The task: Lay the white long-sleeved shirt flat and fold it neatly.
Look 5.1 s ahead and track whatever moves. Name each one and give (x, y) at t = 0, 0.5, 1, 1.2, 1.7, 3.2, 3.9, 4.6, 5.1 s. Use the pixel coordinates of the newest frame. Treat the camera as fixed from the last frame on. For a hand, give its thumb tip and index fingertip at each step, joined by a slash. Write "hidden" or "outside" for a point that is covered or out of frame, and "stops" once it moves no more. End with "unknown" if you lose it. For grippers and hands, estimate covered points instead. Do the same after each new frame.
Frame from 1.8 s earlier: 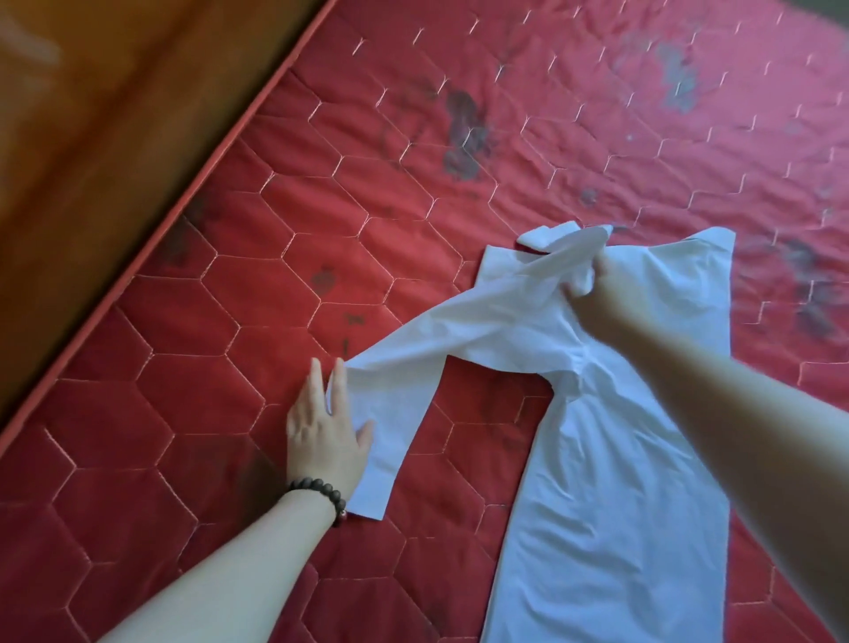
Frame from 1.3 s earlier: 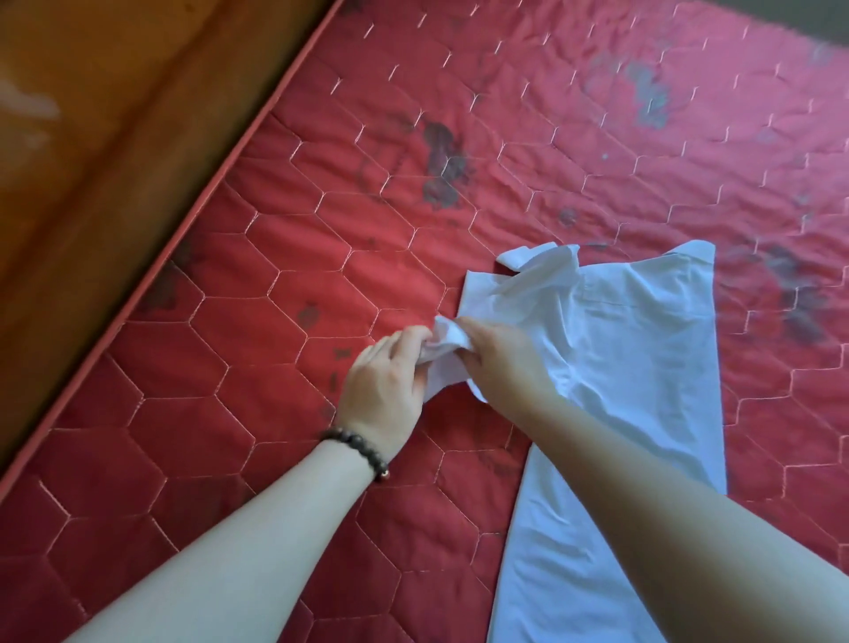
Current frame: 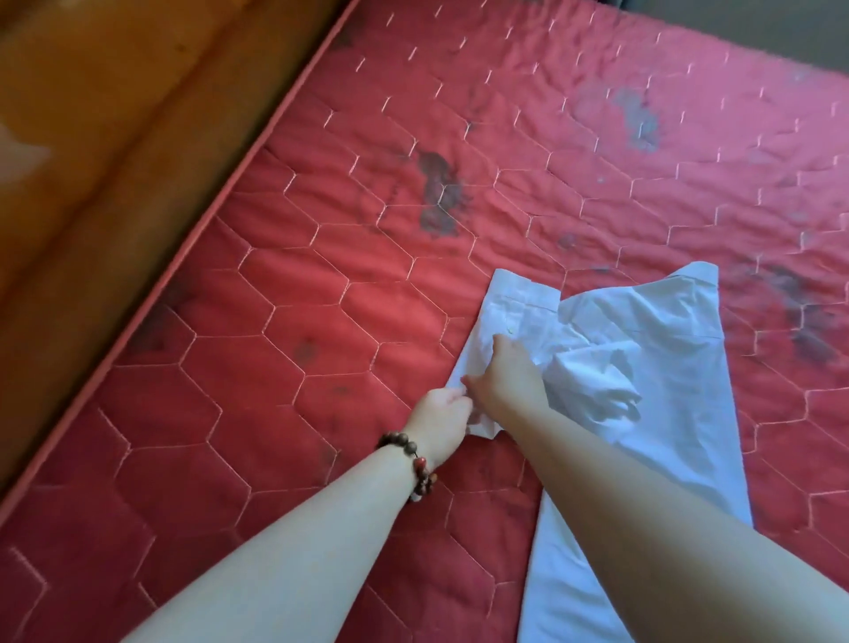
white long-sleeved shirt: (637, 422) (625, 451) (607, 447) (590, 429) (560, 403) (587, 456) (557, 454) (577, 449) (604, 493)
right hand: (470, 372)/(490, 357) (434, 401)/(426, 402) (405, 400)/(392, 342) (392, 393)/(379, 330) (398, 354)/(394, 312) (447, 422)/(451, 376) (266, 463)/(275, 413) (361, 433)/(360, 391) (535, 362)/(543, 316)

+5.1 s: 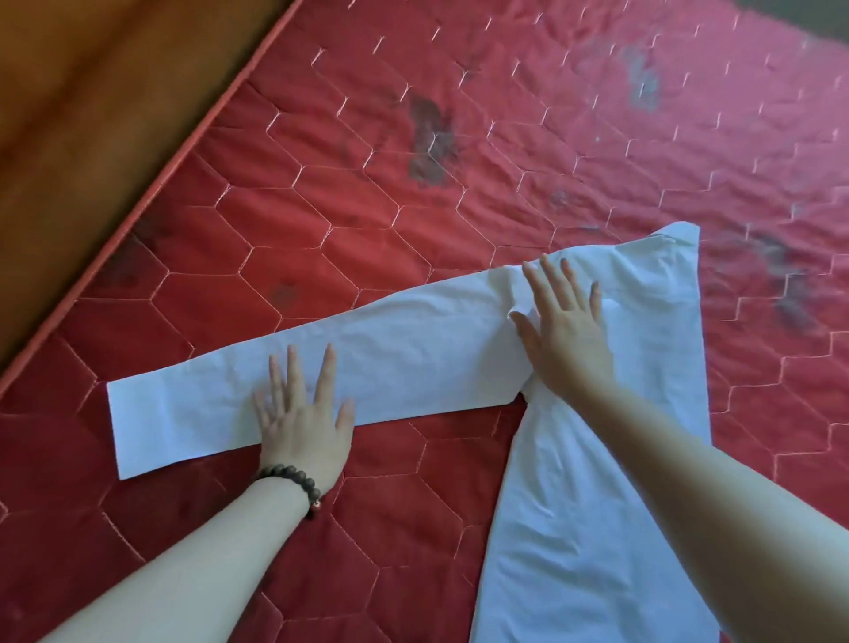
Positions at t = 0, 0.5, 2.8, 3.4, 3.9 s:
white long-sleeved shirt: (577, 437) (590, 452) (558, 395) (555, 350) (556, 363)
left hand: (347, 396)/(322, 344) (521, 326)/(526, 345) (121, 430)/(136, 403) (252, 340)/(247, 346) (346, 358)/(341, 330)
right hand: (518, 309)/(528, 264) (554, 362)/(552, 359) (419, 408)/(428, 353) (444, 301)/(443, 282) (368, 351)/(363, 319)

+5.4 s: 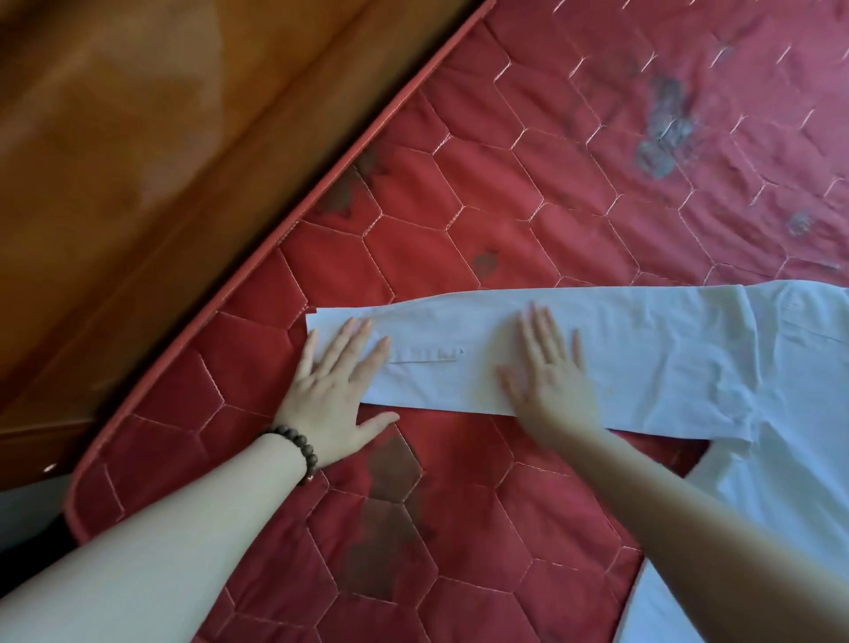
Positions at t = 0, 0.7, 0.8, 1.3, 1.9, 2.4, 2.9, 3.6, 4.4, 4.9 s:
white long-sleeved shirt: (730, 404) (816, 482) (846, 481) (835, 523) (802, 516) (836, 474) (780, 497) (813, 493) (825, 485) (823, 476)
left hand: (396, 412)/(382, 340) (473, 343)/(486, 297) (536, 351)/(550, 298) (766, 473)/(763, 393) (738, 448)/(772, 405) (756, 482)/(730, 416) (746, 474)/(738, 407) outside outside outside
right hand: (503, 363)/(524, 312) (525, 334)/(524, 277) (634, 341)/(629, 264) outside outside (749, 377)/(747, 336) (793, 418)/(794, 379) outside outside outside

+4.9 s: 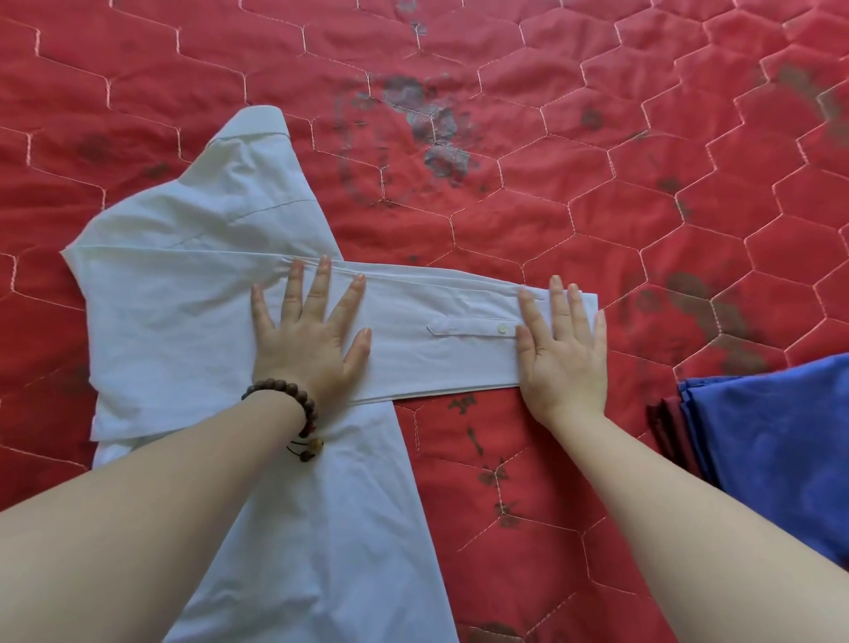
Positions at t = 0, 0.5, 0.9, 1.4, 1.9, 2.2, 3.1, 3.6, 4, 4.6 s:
white long-sleeved shirt: (272, 371) (259, 377) (257, 443) (258, 418) (249, 415) (261, 392) (213, 396) (229, 396) (232, 395) (239, 453)
left hand: (364, 325)/(356, 271) (374, 333)/(370, 283) (280, 283)/(288, 307) (180, 396)/(156, 348) (154, 409)/(123, 364) (177, 423)/(168, 354) (142, 401)/(117, 351) (153, 379)/(120, 327) (169, 362)/(164, 314) (207, 490)/(184, 427)
right hand: (522, 326)/(527, 291) (549, 320)/(578, 326) (257, 388)/(247, 349) (301, 413)/(312, 330) (275, 350)/(270, 295) (278, 293)/(280, 239) (219, 299)/(221, 262) (237, 343)/(246, 287) (185, 356)/(192, 307) (253, 506)/(242, 455)

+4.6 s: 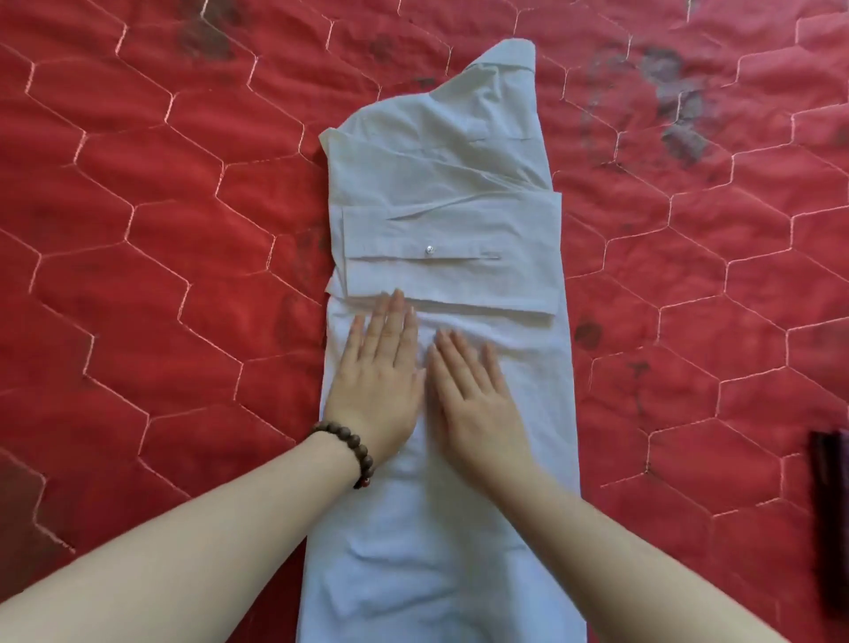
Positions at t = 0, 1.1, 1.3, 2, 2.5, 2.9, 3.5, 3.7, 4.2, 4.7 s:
white long-sleeved shirt: (444, 345) (451, 447) (450, 451) (436, 373) (447, 304) (435, 319) (431, 305) (430, 290) (428, 284) (428, 270)
left hand: (421, 364)/(405, 309) (281, 546)/(328, 498) (333, 564)/(376, 520) (322, 438)/(330, 453) (304, 244)/(316, 251) (322, 221)/(329, 221) (315, 198)/(324, 208) (313, 179)/(320, 186) (306, 169)/(311, 189) (252, 343)/(297, 369)
right hand: (442, 391)/(441, 347) (620, 569)/(584, 505) (579, 613)/(498, 586) (526, 444)/(518, 446) (579, 274)/(562, 259) (526, 230)/(529, 236) (527, 196)/(525, 200) (531, 176)/(525, 182) (525, 171)/(518, 176) (575, 328)/(560, 347)

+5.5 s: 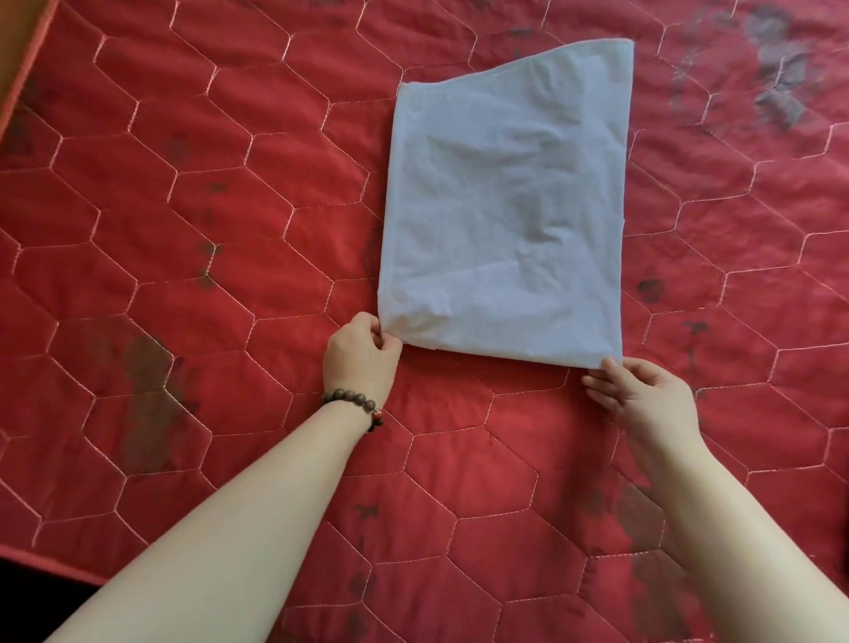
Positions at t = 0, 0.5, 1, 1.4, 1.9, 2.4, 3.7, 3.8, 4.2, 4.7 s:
white long-sleeved shirt: (507, 212) (506, 208) (504, 217) (502, 219) (503, 216) (503, 231) (502, 230) (502, 229) (555, 326) (578, 404)
left hand: (386, 333)/(384, 338) (391, 330)/(395, 319) (386, 331)/(384, 324) (446, 325)/(454, 293) (451, 266)/(427, 217) (494, 213)/(475, 163) (490, 211)/(472, 162) (490, 212)/(472, 164) (574, 289)/(589, 194) (578, 325)/(552, 295)
right hand: (604, 359)/(596, 363) (608, 352)/(597, 358) (603, 367)/(598, 373) (513, 333)/(509, 297) (562, 278)/(582, 237) (575, 174)/(595, 137) (562, 252)/(611, 248) (564, 253)/(592, 270) (627, 330)/(663, 333) (643, 361)/(688, 355)

